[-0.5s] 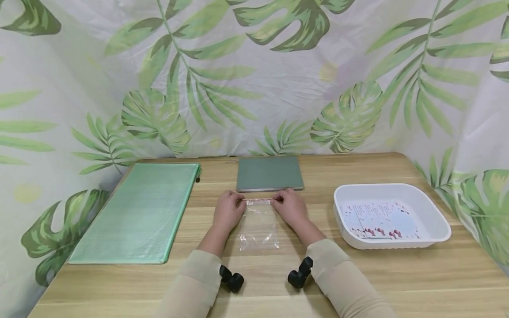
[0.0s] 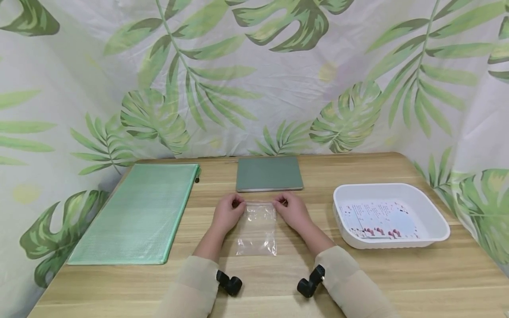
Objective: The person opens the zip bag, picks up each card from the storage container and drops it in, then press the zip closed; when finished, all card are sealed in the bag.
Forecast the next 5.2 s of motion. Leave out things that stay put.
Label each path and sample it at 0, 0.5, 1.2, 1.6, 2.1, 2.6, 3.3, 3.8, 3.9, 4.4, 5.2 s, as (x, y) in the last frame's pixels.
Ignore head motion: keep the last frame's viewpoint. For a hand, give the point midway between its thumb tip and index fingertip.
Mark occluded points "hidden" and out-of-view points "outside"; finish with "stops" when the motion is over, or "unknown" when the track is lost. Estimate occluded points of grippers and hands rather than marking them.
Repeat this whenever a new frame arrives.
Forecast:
small clear zip bag: (258, 229) (260, 237) (255, 228) (255, 230) (258, 224) (258, 224) (259, 222) (261, 222) (261, 221) (261, 221) (262, 217)
left hand: (236, 202) (248, 201) (247, 198) (254, 202) (252, 202) (254, 202) (256, 201) (257, 202) (257, 203) (255, 203) (253, 200)
right hand: (265, 201) (269, 211) (266, 214) (261, 216) (261, 217) (260, 217) (261, 217) (262, 218) (261, 219) (264, 218) (272, 212)

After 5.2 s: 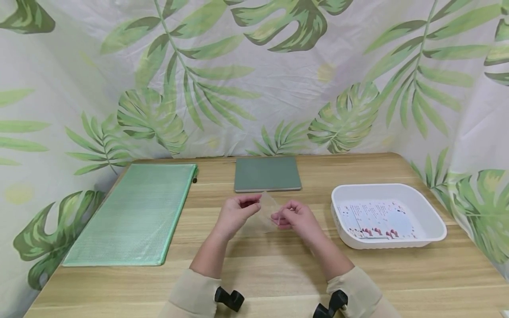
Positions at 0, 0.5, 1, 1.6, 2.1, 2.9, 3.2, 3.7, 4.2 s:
left hand: (251, 200) (261, 209) (261, 208) (258, 209) (255, 213) stops
right hand: (270, 212) (270, 213) (271, 212) (271, 208) (330, 182) (376, 209) (374, 209) (373, 206) (378, 193)

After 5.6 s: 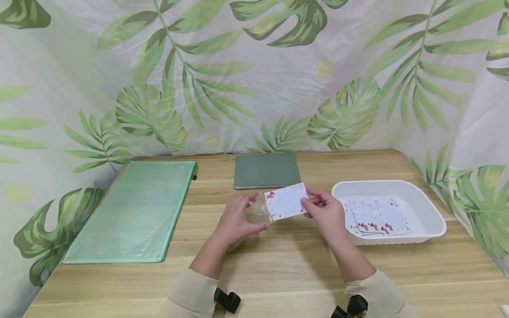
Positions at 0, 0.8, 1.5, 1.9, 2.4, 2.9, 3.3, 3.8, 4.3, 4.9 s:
white floral card: (286, 201) (272, 209) (269, 210) (268, 209) (261, 212) (257, 215) stops
right hand: (293, 195) (280, 200) (278, 201) (276, 202) (266, 208) (267, 207) (325, 184) (371, 192) (374, 203) (376, 197)

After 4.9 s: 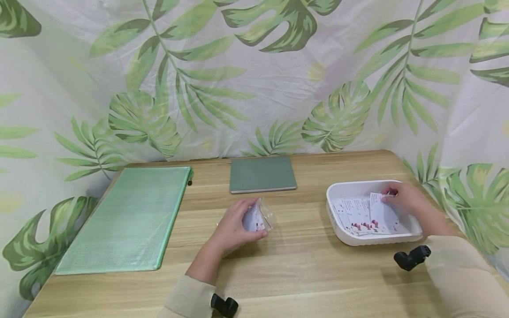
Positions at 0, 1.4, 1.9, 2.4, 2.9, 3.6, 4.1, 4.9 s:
white floral card: (385, 214) (299, 195) (282, 206) (272, 209) (262, 216) (255, 218) (249, 221) (249, 221)
right hand: (370, 198) (310, 186) (291, 199) (281, 199) (268, 207) (262, 209) (319, 184) (361, 197)

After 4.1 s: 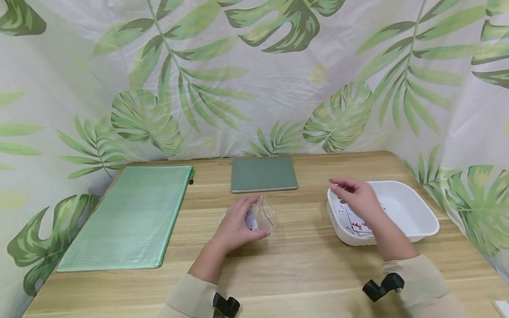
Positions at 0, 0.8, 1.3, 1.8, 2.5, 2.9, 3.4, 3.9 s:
white floral card: (378, 216) (377, 216) (379, 218) (379, 214) (366, 185) (320, 187) (289, 203) (283, 208)
right hand: (320, 184) (362, 198) (363, 205) (372, 199) (374, 179) (331, 182) (299, 197) (291, 203)

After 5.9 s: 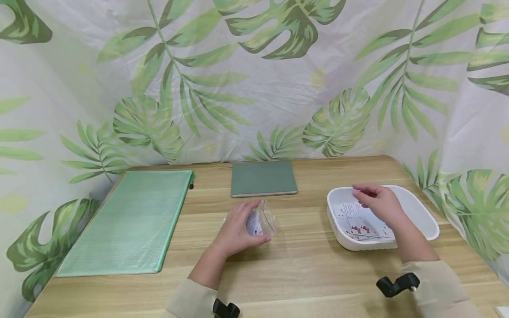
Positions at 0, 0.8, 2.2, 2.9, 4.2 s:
white floral card: (369, 222) (372, 221) (371, 217) (359, 199) (287, 210)
right hand: (342, 189) (356, 206) (363, 201) (362, 187) (296, 199)

